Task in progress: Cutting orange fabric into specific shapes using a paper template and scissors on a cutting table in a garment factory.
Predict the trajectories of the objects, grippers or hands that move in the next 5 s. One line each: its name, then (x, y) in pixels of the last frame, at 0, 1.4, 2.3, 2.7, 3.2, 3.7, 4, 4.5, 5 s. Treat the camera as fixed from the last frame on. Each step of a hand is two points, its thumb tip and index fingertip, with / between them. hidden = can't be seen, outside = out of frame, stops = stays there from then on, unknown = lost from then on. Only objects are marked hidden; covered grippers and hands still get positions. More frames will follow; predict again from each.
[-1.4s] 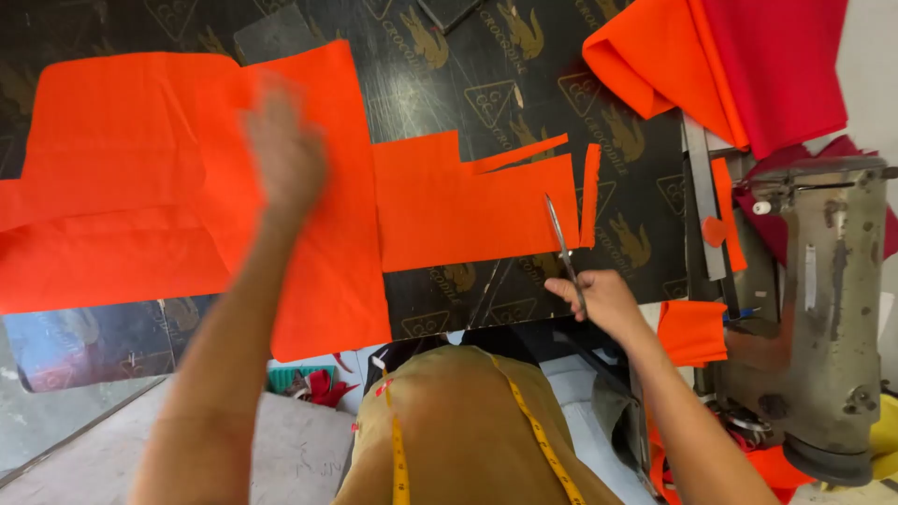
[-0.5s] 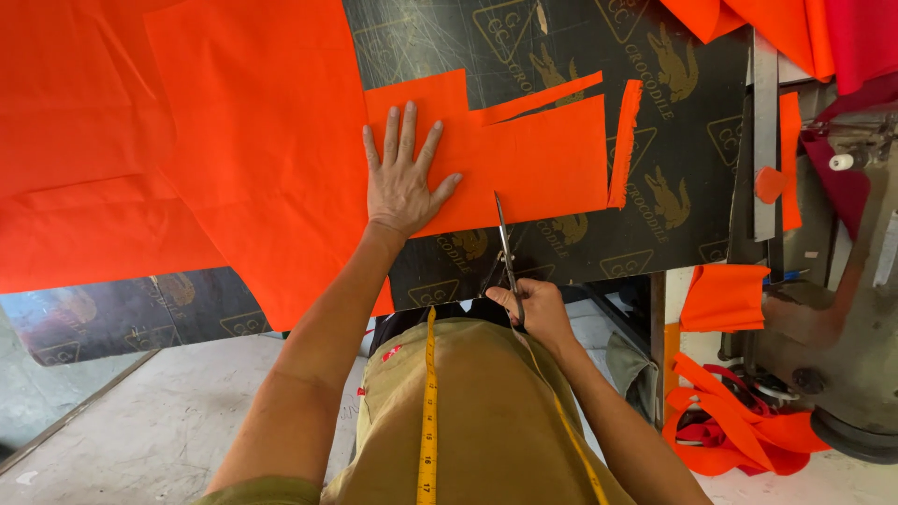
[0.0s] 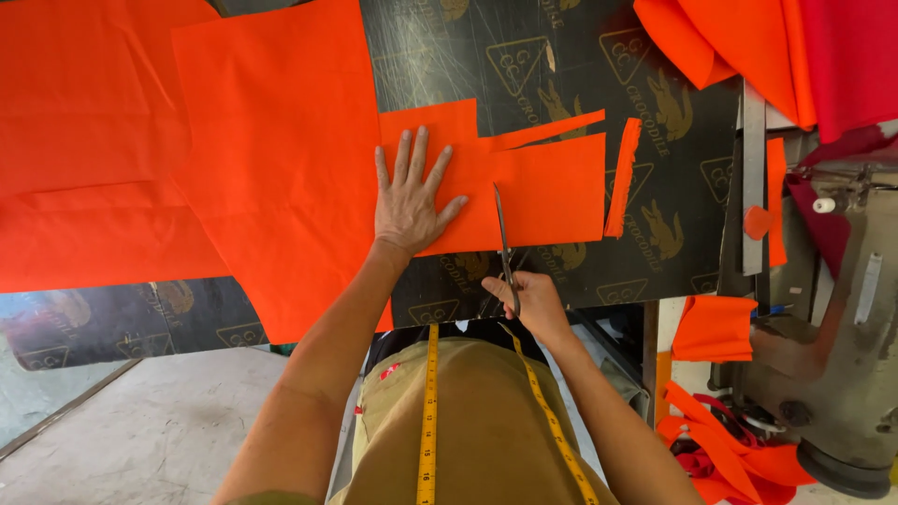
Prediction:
metal tailor scissors: (505, 251) (607, 277) (653, 326) (647, 360) (627, 318) (629, 312) (631, 326) (625, 316) (628, 315)
small orange pocket piece: (550, 192) (550, 192) (576, 251) (569, 246) (568, 246) (569, 246) (567, 246) (567, 245) (570, 252)
left hand: (468, 197)/(451, 145) (494, 209)/(493, 177) (562, 270)/(577, 253) (578, 265)/(574, 234) (577, 269)/(576, 234) (579, 269)/(577, 235) (578, 269)/(574, 234) (583, 270)/(575, 234) (584, 279)/(578, 243)
right hand: (484, 279)/(501, 306) (593, 282)/(581, 320) (634, 357)/(649, 376) (638, 383)/(658, 407) (618, 347)/(631, 364) (613, 344)/(629, 361) (621, 355)/(634, 372) (611, 348)/(628, 365) (610, 344)/(627, 364)

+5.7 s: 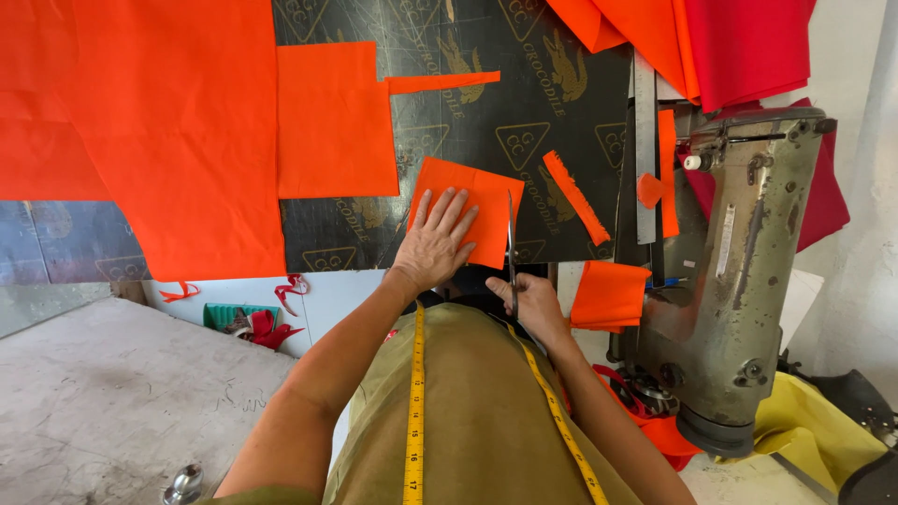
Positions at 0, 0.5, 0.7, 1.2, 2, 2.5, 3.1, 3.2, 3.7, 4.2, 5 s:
metal tailor scissors: (512, 254) (510, 252) (512, 261) (511, 259) (504, 274) (488, 274) (475, 304) (470, 305) (452, 303) (471, 264) (533, 218)
small orange pocket piece: (466, 212) (464, 218) (461, 217) (456, 217) (448, 203) (444, 197) (446, 186) (447, 188) (452, 193) (450, 191) (452, 213)
left hand: (476, 245)/(478, 207) (467, 256)/(476, 218) (462, 254)/(475, 220) (451, 250)/(470, 225) (417, 230)/(465, 221) (402, 221)/(461, 220) (460, 247)/(452, 231) (462, 242)/(451, 233) (467, 232)/(456, 234) (465, 223)/(476, 209) (451, 283)/(460, 246)
right hand: (488, 279)/(506, 305) (488, 278)/(504, 302) (491, 289)/(509, 314) (490, 287)/(509, 312) (486, 302)/(502, 324) (462, 293)/(472, 318) (458, 323)/(447, 347) (450, 327)/(442, 347) (446, 328)/(428, 345) (486, 293)/(449, 299) (505, 237)/(520, 258)

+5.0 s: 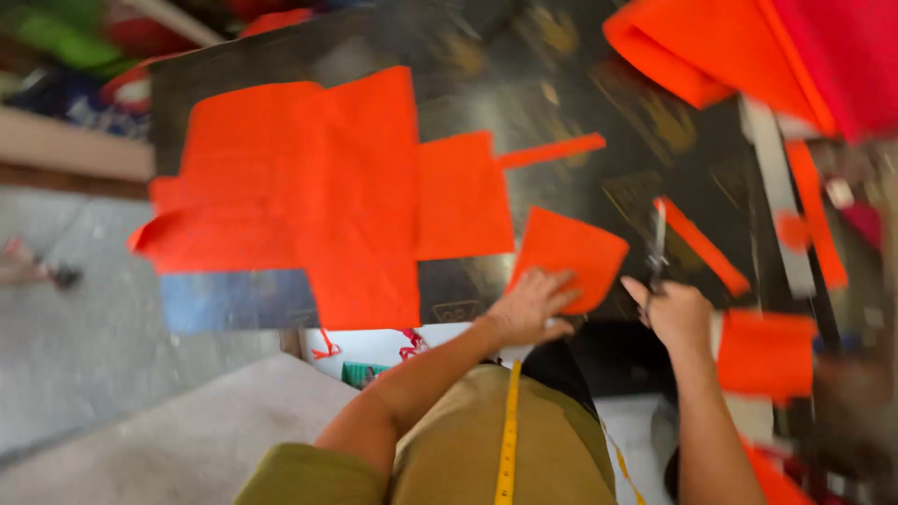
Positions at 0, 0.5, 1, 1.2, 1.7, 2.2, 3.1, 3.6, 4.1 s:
orange cut garment panel: (362, 196) (362, 196) (346, 224) (319, 237) (244, 222) (250, 235) (273, 225) (349, 210) (327, 206)
small orange pocket piece: (568, 261) (554, 264) (554, 264) (554, 264) (554, 264) (554, 264) (554, 264) (554, 259) (403, 210)
left hand: (573, 328)/(579, 290) (389, 347)/(426, 322) (378, 357)/(388, 347) (314, 387)/(319, 377) (101, 327)/(99, 310) (94, 279)/(82, 289) (128, 217)/(98, 226) (387, 234)/(363, 213) (298, 220)/(294, 236)
right hand: (626, 281)/(645, 303) (503, 205)/(522, 190) (354, 120)/(365, 85) (356, 113)/(374, 104) (488, 68)/(551, 34) (464, 202)/(468, 199) (492, 229)/(505, 212) (559, 271)/(606, 270) (406, 210)/(417, 199)

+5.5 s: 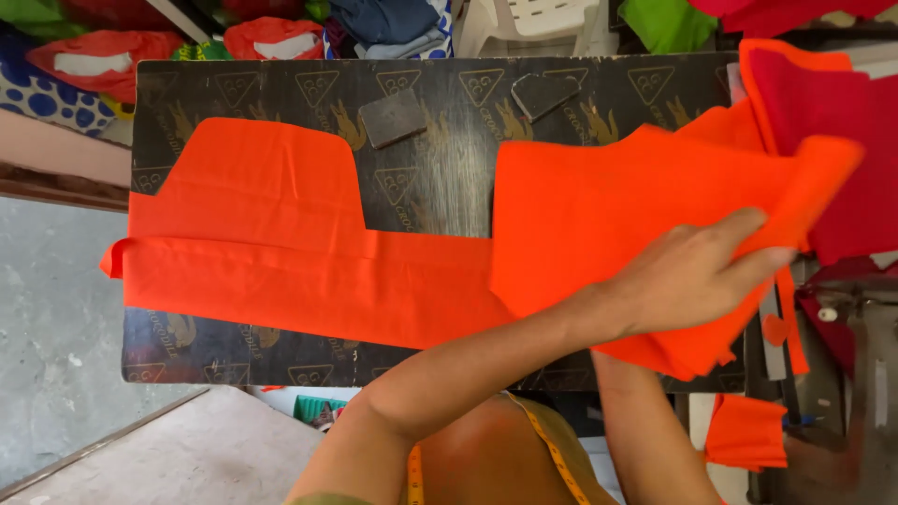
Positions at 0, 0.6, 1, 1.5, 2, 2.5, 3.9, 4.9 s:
orange cut garment panel: (638, 224) (508, 136) (499, 153) stops
large orange fabric sheet: (274, 238) (274, 238) (286, 274) (293, 300) (328, 296) stops
thin tapered orange fabric strip: (588, 241) (588, 241) (588, 241) (588, 241) (588, 241) (588, 241) (588, 241) (612, 238)
left hand: (788, 253)/(747, 261) (390, 169)/(372, 157) (403, 326)/(375, 298) (399, 341)/(374, 310) (489, 419)/(481, 381) (467, 428)/(457, 406) (363, 310)/(348, 278) (565, 254)/(560, 241)
right hand: (584, 185)/(563, 169) (521, 153)/(545, 126) (501, 338)/(512, 306) (495, 347)/(499, 317) (532, 346)/(542, 317) (545, 349)/(554, 319) (501, 372)/(522, 352) (703, 340)/(708, 342)

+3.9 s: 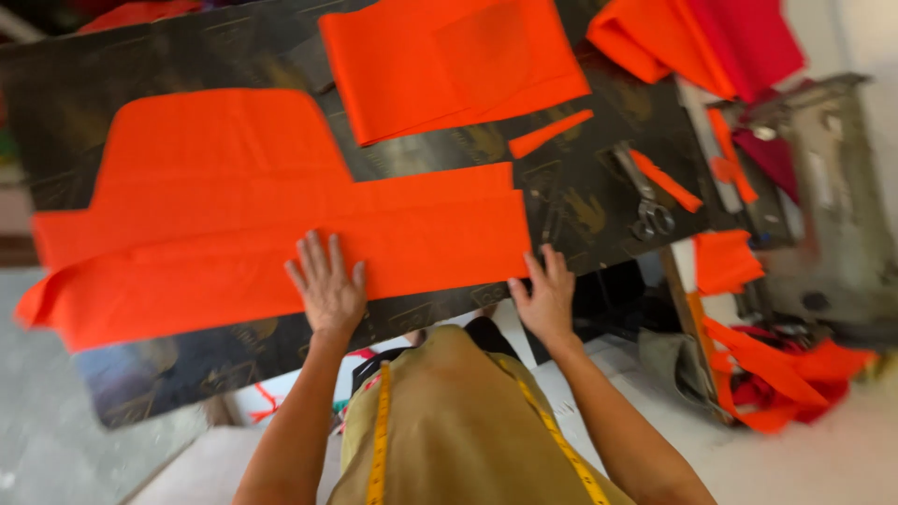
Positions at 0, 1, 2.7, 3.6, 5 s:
large orange fabric sheet: (246, 217) (246, 217) (284, 151) (342, 193) (342, 193)
thin tapered orange fabric strip: (550, 132) (545, 140) (542, 307) stops
left hand: (361, 263)/(333, 237) (532, 159)/(525, 145) unknown
right hand: (513, 280)/(526, 254) (668, 199)/(673, 199) (642, 111)/(618, 98) (593, 272)/(598, 256) unknown

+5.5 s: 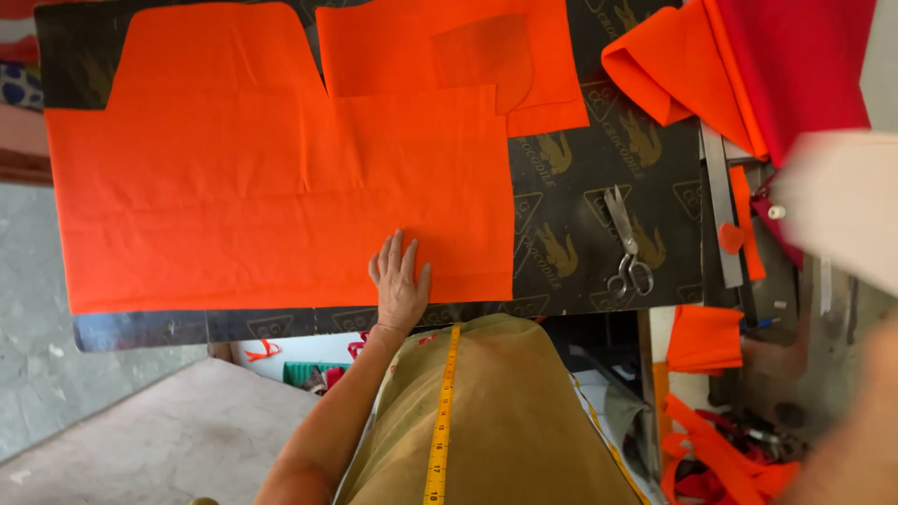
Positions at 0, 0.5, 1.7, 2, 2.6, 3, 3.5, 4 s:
white paper pocket template: (846, 203) (453, 258) (456, 248) (460, 250) (460, 247) (459, 248) (457, 245) (454, 241)
orange tailor's chalk: (730, 237) (730, 237) (730, 237) (731, 240) (528, 282) (502, 289) (534, 270) (505, 275)
left hand: (427, 265)/(416, 242) (423, 260)/(418, 258) (429, 271)/(421, 241) (436, 273)/(426, 242) (436, 276)/(427, 237) (436, 279)/(425, 240) (464, 263)/(462, 237) (490, 265)/(489, 229)
right hand: (830, 293)/(856, 248) (500, 251)/(507, 229) (667, 267)/(687, 261) (714, 240)/(745, 237) (522, 283)/(530, 281) (493, 293)/(501, 289) (534, 275)/(537, 273) (499, 279)/(508, 280)

